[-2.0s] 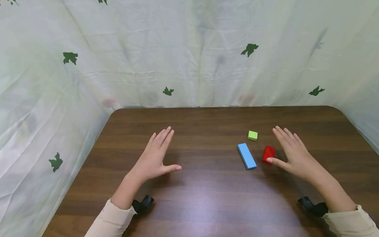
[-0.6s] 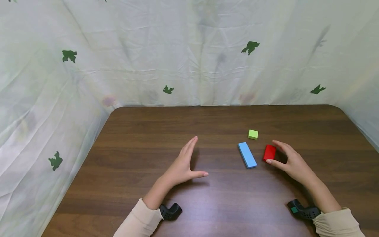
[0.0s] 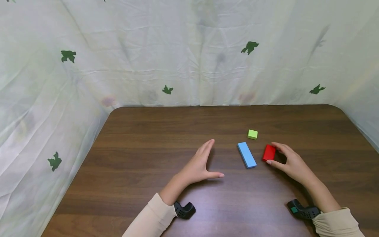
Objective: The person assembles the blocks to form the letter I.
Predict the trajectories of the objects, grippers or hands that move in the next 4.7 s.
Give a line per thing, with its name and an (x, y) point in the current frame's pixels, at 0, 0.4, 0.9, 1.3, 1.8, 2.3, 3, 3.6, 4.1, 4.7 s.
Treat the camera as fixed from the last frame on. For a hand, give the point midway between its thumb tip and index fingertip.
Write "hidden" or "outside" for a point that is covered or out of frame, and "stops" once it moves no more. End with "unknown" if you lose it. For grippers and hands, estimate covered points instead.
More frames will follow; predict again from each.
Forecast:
long blue block: (247, 155) (247, 155) (247, 155) (247, 155) (248, 154) (247, 152) (236, 144) (219, 148) (216, 154) (216, 155)
left hand: (214, 156) (223, 156) (233, 156) (239, 155) (240, 154) (239, 152) (228, 145) (211, 148) (209, 152) (208, 155)

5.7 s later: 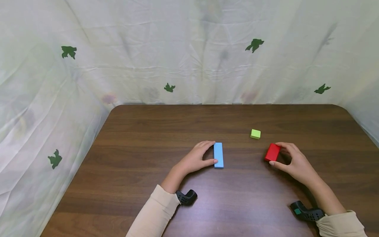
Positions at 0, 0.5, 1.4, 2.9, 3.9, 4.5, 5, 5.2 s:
red block: (273, 153) (269, 151) (243, 162) (223, 181) (220, 179) stops
right hand: (267, 154) (264, 152) (238, 165) (218, 181) stops

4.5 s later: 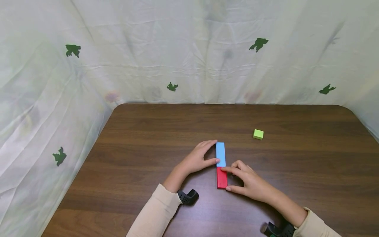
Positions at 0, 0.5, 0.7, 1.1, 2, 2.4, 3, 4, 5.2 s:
small lime green block: (258, 134) (258, 134) (258, 134) (258, 134) (258, 134) (258, 134) (258, 134) (258, 135) (246, 124)
left hand: (212, 150) (211, 153) (213, 156) (214, 164) (215, 164) unknown

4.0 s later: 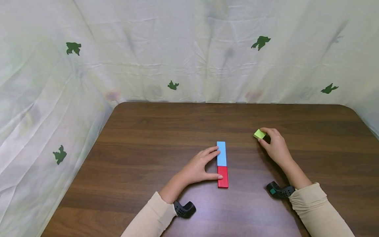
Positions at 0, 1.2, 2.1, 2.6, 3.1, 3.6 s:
small lime green block: (259, 134) (248, 123) (230, 125) (225, 130) (222, 133) (221, 134)
right hand: (254, 134) (242, 123) (225, 126) (219, 130) (216, 133) (216, 134)

